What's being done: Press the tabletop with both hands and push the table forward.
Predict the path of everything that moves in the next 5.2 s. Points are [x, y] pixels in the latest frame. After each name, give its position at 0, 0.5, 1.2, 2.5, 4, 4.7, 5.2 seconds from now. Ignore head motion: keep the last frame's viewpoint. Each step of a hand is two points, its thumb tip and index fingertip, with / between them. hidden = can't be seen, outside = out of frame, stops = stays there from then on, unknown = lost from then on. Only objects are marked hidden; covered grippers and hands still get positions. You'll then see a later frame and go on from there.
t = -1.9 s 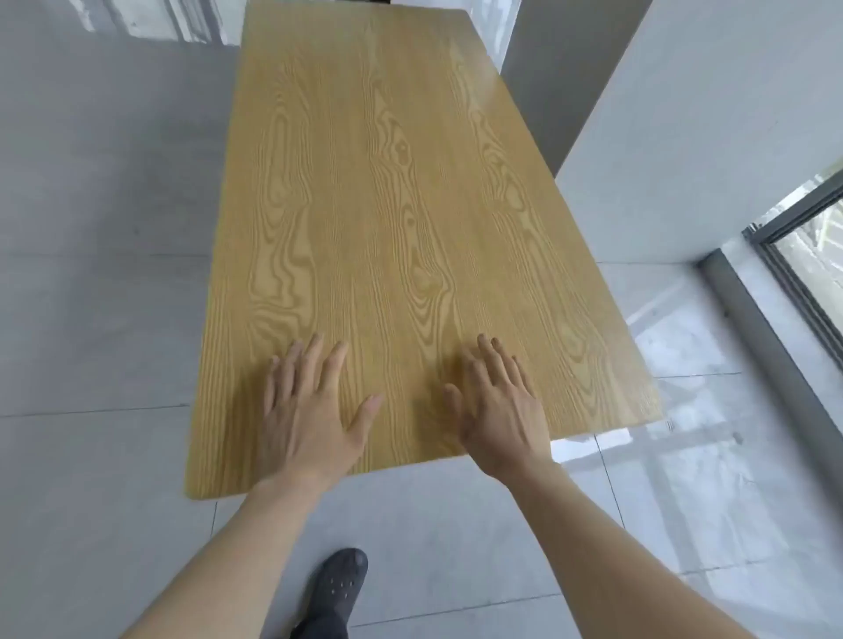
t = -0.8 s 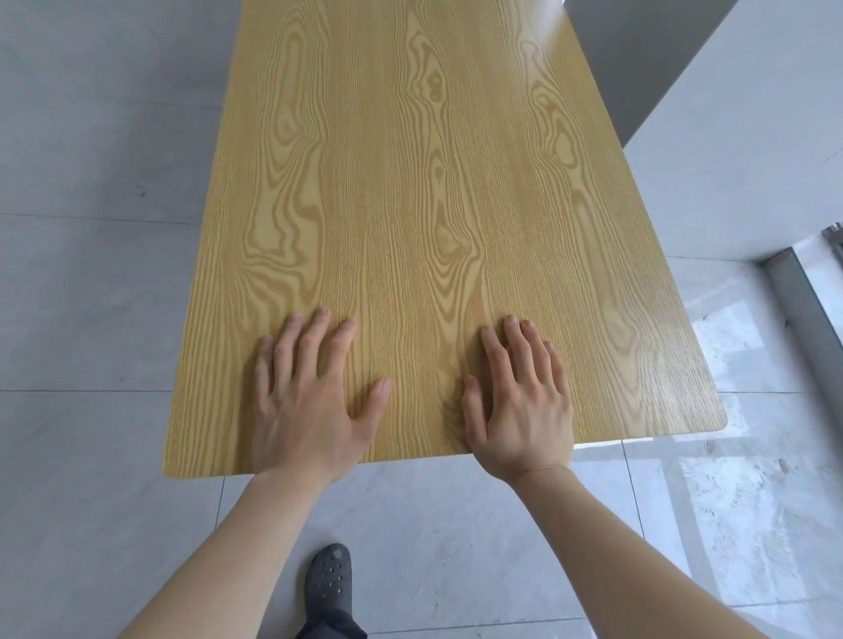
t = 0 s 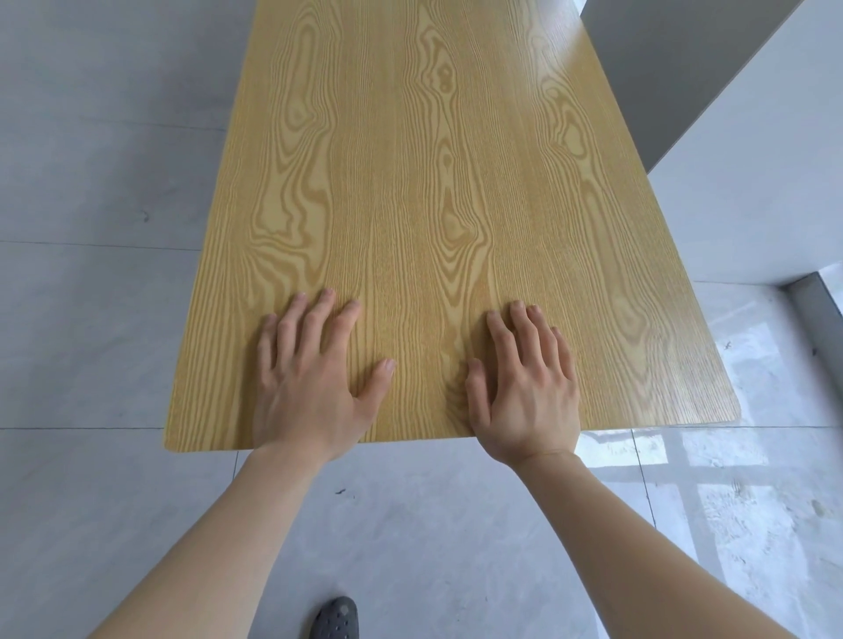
wooden table with black base: [428, 152] [423, 113] [417, 104] outside stops
left hand: [386, 357]/[351, 302] [373, 301]/[343, 252] [370, 297]/[340, 249] [97, 311]/[113, 290] outside outside outside
right hand: [480, 360]/[502, 315] [462, 311]/[484, 273] [457, 307]/[479, 271] [333, 325]/[375, 267] outside outside outside

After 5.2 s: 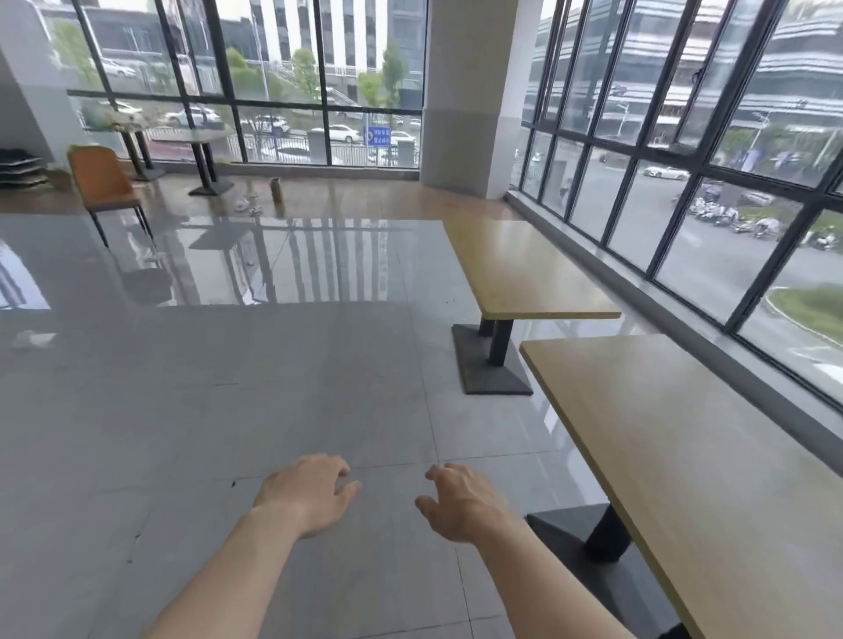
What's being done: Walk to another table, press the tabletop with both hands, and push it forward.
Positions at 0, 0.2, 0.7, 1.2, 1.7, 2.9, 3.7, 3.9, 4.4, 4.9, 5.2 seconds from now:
wooden table with black base: [520, 264] [520, 264] [520, 264] [520, 264] [520, 264] [520, 264] [520, 264] [520, 264] [520, 264] [512, 293] [514, 289]
left hand: [360, 478]/[351, 466] [359, 394]/[350, 392] [361, 271]/[356, 275] [387, 224]/[382, 227] [384, 201]/[380, 205] [434, 161]/[433, 164] [506, 174]/[511, 178] [506, 179]/[513, 184] [494, 199]/[499, 204] [487, 225]/[493, 229] [487, 224]/[493, 228]
right hand: [417, 496]/[431, 475] [403, 408]/[413, 397] [389, 284]/[400, 285] [406, 230]/[414, 232] [400, 204]/[406, 206] [445, 166]/[450, 169] [499, 180]/[504, 185] [492, 187]/[494, 193] [476, 202]/[474, 208] [470, 225]/[466, 228] [469, 225]/[466, 228]

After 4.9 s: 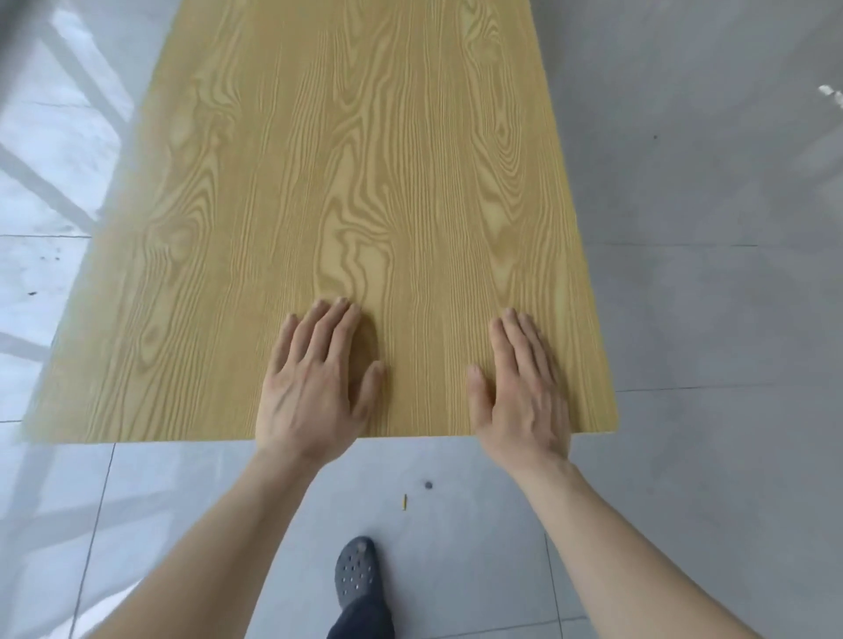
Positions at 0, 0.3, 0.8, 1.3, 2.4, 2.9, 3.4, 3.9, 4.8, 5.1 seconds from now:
wooden table with black base: [356, 158] [360, 162] [364, 119] [376, 76] [382, 43] [373, 14] [282, 126] stops
left hand: [375, 362]/[349, 311] [375, 361]/[350, 311] [385, 326]/[359, 281] [397, 260]/[372, 222] [400, 227]/[376, 192] [398, 230]/[371, 199] [474, 212]/[446, 204] [760, 77]/[701, 87] outside outside
right hand: [476, 362]/[501, 321] [480, 362]/[503, 321] [487, 331]/[504, 290] [491, 265]/[506, 229] [490, 233]/[505, 199] [489, 233]/[502, 204] [562, 222]/[572, 237] outside/[818, 116] outside outside

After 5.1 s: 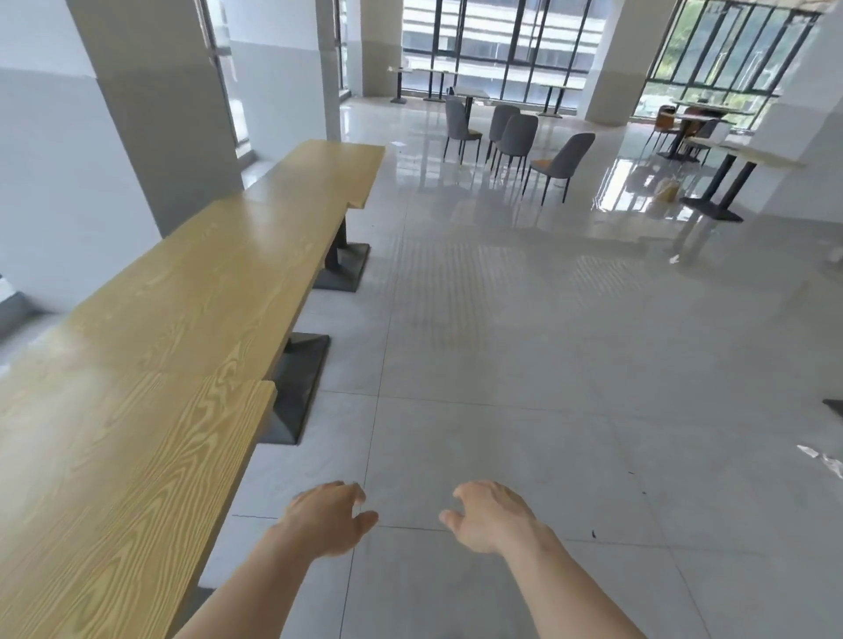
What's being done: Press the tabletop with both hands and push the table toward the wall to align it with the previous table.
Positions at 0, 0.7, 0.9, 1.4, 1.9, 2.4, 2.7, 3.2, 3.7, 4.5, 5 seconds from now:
wooden table with black base: [92, 507] [92, 507] [92, 507] outside outside outside outside outside outside outside outside
left hand: [377, 511]/[366, 493] [194, 417]/[176, 421] [149, 437]/[116, 442] [146, 450]/[107, 459] [123, 454]/[82, 466] [109, 452]/[71, 465] [29, 432]/[28, 456] outside outside outside outside
right hand: [445, 511]/[464, 506] [250, 385]/[259, 383] [188, 392]/[182, 381] [175, 420]/[160, 407] [150, 425]/[132, 411] [137, 421]/[119, 409] [91, 403]/[82, 400] outside outside outside outside

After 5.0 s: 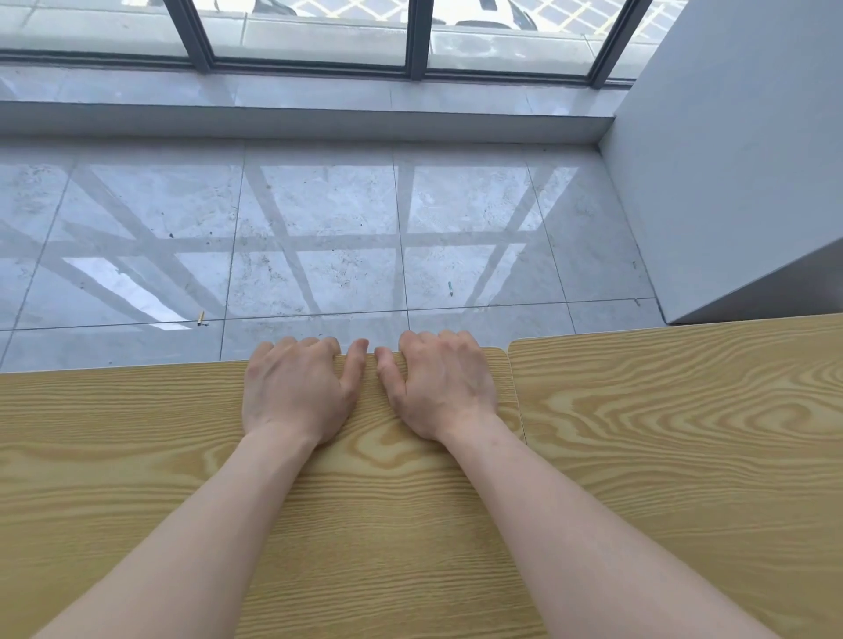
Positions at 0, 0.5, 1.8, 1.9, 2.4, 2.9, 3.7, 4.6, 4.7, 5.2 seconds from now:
wooden table with black base: [230, 514] outside outside outside outside outside [232, 537] [138, 544] stops
left hand: [359, 343]/[330, 379] [369, 503]/[344, 432] outside outside outside outside/[361, 573] [387, 373]/[352, 357] [395, 433]/[367, 373] [388, 473]/[359, 394] unknown
right hand: [385, 347]/[414, 368] [423, 516]/[439, 446] outside outside outside outside [409, 380]/[419, 344] [425, 436]/[433, 371] [441, 482]/[453, 413] unknown

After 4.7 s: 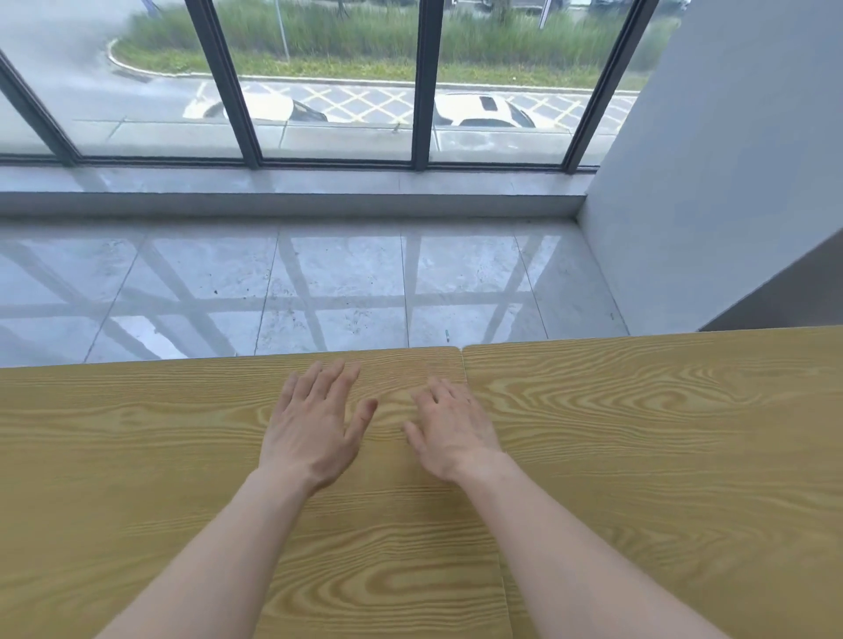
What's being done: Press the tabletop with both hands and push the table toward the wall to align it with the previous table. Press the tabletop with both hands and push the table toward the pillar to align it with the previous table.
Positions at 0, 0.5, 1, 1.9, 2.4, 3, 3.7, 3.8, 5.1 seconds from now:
left hand: [370, 397]/[356, 362] outside outside unknown
right hand: [405, 417]/[417, 382] outside outside unknown

